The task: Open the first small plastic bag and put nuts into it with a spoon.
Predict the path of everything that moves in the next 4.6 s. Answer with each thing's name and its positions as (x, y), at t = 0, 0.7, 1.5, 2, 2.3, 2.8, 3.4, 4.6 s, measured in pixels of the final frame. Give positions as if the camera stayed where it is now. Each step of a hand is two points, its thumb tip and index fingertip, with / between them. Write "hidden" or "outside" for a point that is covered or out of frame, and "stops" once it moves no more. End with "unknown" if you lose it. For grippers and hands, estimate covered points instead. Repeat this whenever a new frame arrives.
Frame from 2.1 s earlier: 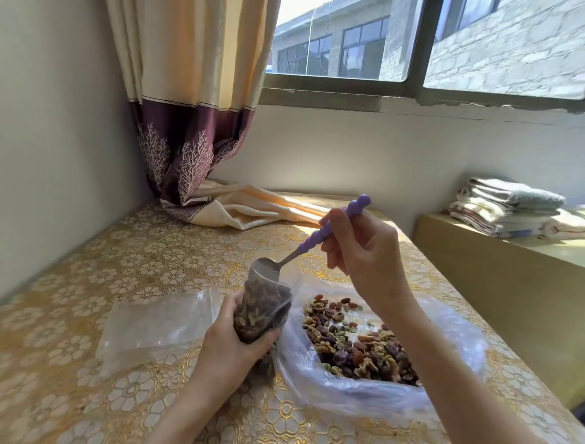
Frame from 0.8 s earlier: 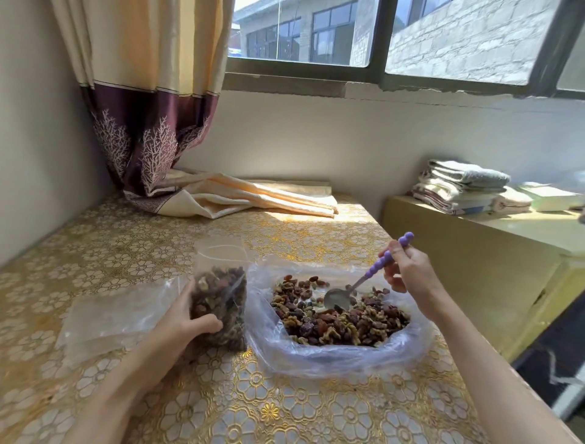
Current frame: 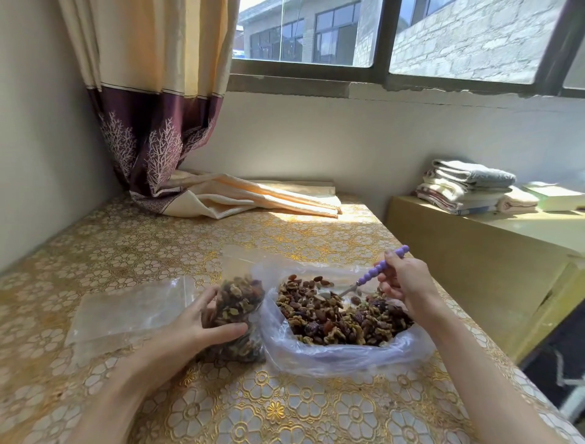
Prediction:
metal spoon with purple handle: (365, 278) (326, 219) (330, 218) (370, 271) (344, 285) (354, 270) (294, 227) (370, 279)
small clear zip bag: (239, 311) (238, 301) (234, 302) (235, 302) (235, 301) (236, 302) (235, 301) (224, 299)
left hand: (247, 341)/(243, 285) (254, 325)/(243, 288) (251, 314)/(243, 281) (250, 313)/(245, 281) (250, 312)/(244, 281) (250, 312)/(243, 280) (252, 312)/(244, 280) (242, 304)/(231, 278)
right hand: (384, 250)/(375, 268) (360, 189)/(349, 206) (368, 194)/(353, 205) (392, 243)/(381, 262) (363, 258)/(356, 277) (383, 247)/(373, 262) (329, 196)/(316, 215) (391, 247)/(380, 264)

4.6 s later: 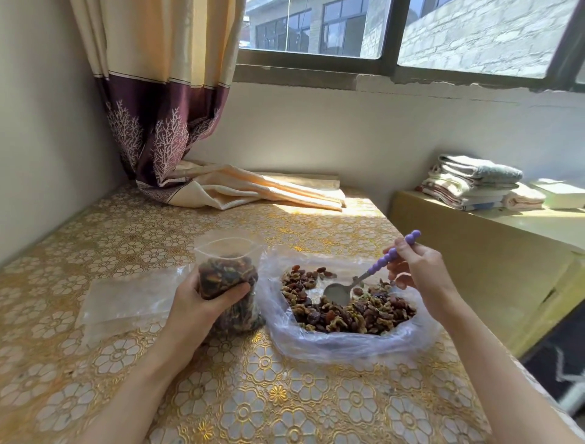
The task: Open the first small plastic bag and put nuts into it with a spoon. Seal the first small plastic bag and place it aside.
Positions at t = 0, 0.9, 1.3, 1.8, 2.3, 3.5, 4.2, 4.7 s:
metal spoon with purple handle: (373, 269) (362, 257) (314, 208) (276, 207) (357, 246) (376, 293) stops
small clear zip bag: (229, 286) (234, 288) (232, 288) (228, 288) (222, 287) (232, 296) (228, 308) (227, 309)
left hand: (247, 291)/(236, 266) (250, 288)/(242, 264) (248, 289)/(242, 266) (251, 282)/(237, 257) (246, 283)/(224, 255) (240, 278)/(244, 265) (232, 280)/(242, 266) (221, 273)/(227, 270)
right hand: (395, 239)/(384, 256) (390, 233)/(380, 248) (349, 180)/(335, 195) (310, 182)/(294, 192) (388, 229)/(377, 238) (241, 268)/(235, 264) (233, 272)/(226, 269) (243, 268)/(234, 270)

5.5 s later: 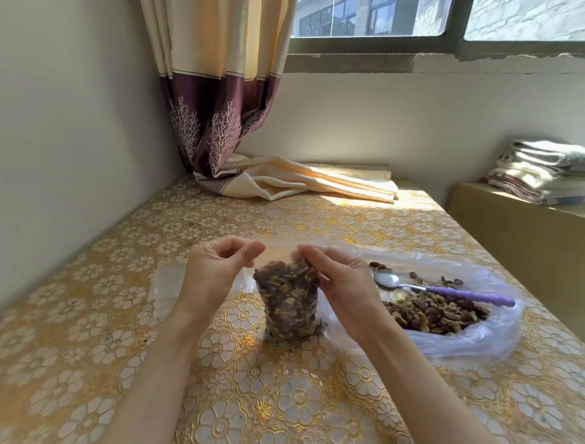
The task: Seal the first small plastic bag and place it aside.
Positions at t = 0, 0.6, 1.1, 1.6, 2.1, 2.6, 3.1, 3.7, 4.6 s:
left hand: (265, 246)/(264, 256) (258, 250)/(258, 256) (253, 256)/(258, 257) (251, 258)/(253, 258) (253, 258)/(258, 260) (253, 260)/(255, 259) (252, 256)/(256, 256) (262, 258)/(264, 258) (267, 258)/(270, 260)
right hand: (306, 252)/(295, 255) (313, 245)/(305, 253) (314, 247)/(305, 253) (319, 248)/(307, 248) (322, 253)/(312, 252) (320, 251)/(313, 253) (328, 253)/(320, 254) (315, 255)/(313, 256) (310, 257)/(309, 259)

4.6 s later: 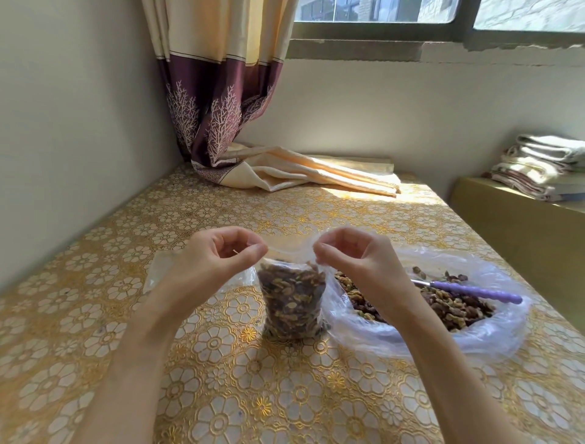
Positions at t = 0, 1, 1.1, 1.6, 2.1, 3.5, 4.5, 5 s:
small clear zip bag: (292, 290) (293, 291) (294, 291) (293, 292) (294, 293) (293, 289) (274, 229) (366, 203)
left hand: (270, 250)/(272, 252) (277, 246)/(276, 252) (280, 246)/(279, 254) (284, 249)/(284, 252) (288, 248)/(287, 253) (261, 248)/(261, 252) (265, 231)/(273, 227) (265, 272)/(247, 239)
right hand: (313, 249)/(313, 251) (310, 245)/(309, 250) (307, 247)/(307, 250) (303, 247)/(304, 247) (298, 249)/(296, 247) (325, 244)/(327, 246) (262, 263)/(287, 226) (366, 210)/(381, 204)

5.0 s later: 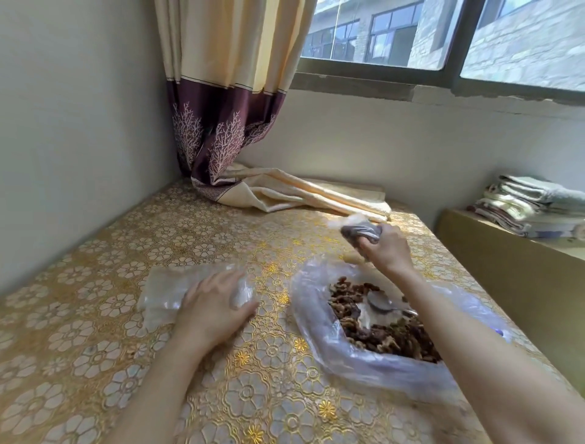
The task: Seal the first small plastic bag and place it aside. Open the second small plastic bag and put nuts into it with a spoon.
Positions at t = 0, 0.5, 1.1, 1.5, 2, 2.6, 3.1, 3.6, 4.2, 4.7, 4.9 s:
small clear zip bag: (359, 231) (362, 250) (374, 252) stops
small clear zip bag: (190, 287) (204, 282) (291, 274) (322, 286) (331, 301) (328, 300) (322, 297) (317, 287) (319, 293) (314, 289) (312, 297)
left hand: (260, 295)/(244, 261) (247, 290)/(245, 285) (282, 273)/(284, 261) (305, 311)/(317, 296) (321, 297)/(313, 296) (304, 291)/(314, 290) (308, 300)/(313, 303) (309, 300)/(314, 307) (293, 290)/(288, 300) (312, 304)/(298, 311) (314, 313)/(299, 326)
right hand: (359, 237)/(374, 232) (369, 248)/(374, 235) (318, 267)/(308, 289) (317, 294)/(311, 298) (299, 307)/(313, 326) (303, 300)/(309, 315) (304, 304)/(312, 311) (311, 304)/(312, 318) (346, 284)/(342, 298) (329, 280)/(322, 295) (329, 291)/(321, 295)

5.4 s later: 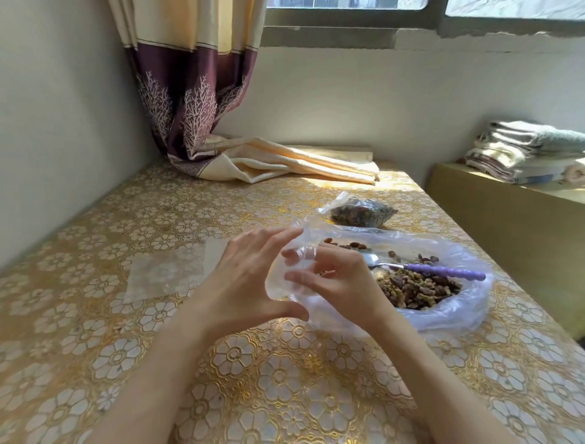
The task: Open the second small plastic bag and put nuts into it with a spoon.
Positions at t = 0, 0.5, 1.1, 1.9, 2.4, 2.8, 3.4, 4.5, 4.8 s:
metal spoon with purple handle: (418, 268) (418, 268) (418, 268) (419, 264) (452, 234) (442, 242) (423, 236) (403, 202) (444, 233)
small clear zip bag: (270, 265) (266, 275) (256, 288) (269, 290) (272, 289) (276, 289) (283, 286) (269, 277) (267, 276)
left hand: (312, 315)/(305, 228) (309, 304)/(296, 233) (310, 300)/(294, 250) (327, 298)/(301, 243) (323, 295)/(299, 244) (329, 299)/(304, 244) (331, 303)/(304, 246) (315, 268)/(289, 230) (312, 263)/(286, 227)
right hand: (285, 273)/(284, 258) (286, 281)/(281, 232) (307, 268)/(297, 238) (450, 267)/(455, 270) (492, 205)/(475, 216) (473, 204)/(459, 223) (459, 207)/(445, 222) (447, 162)/(428, 178) (481, 198)/(465, 210)

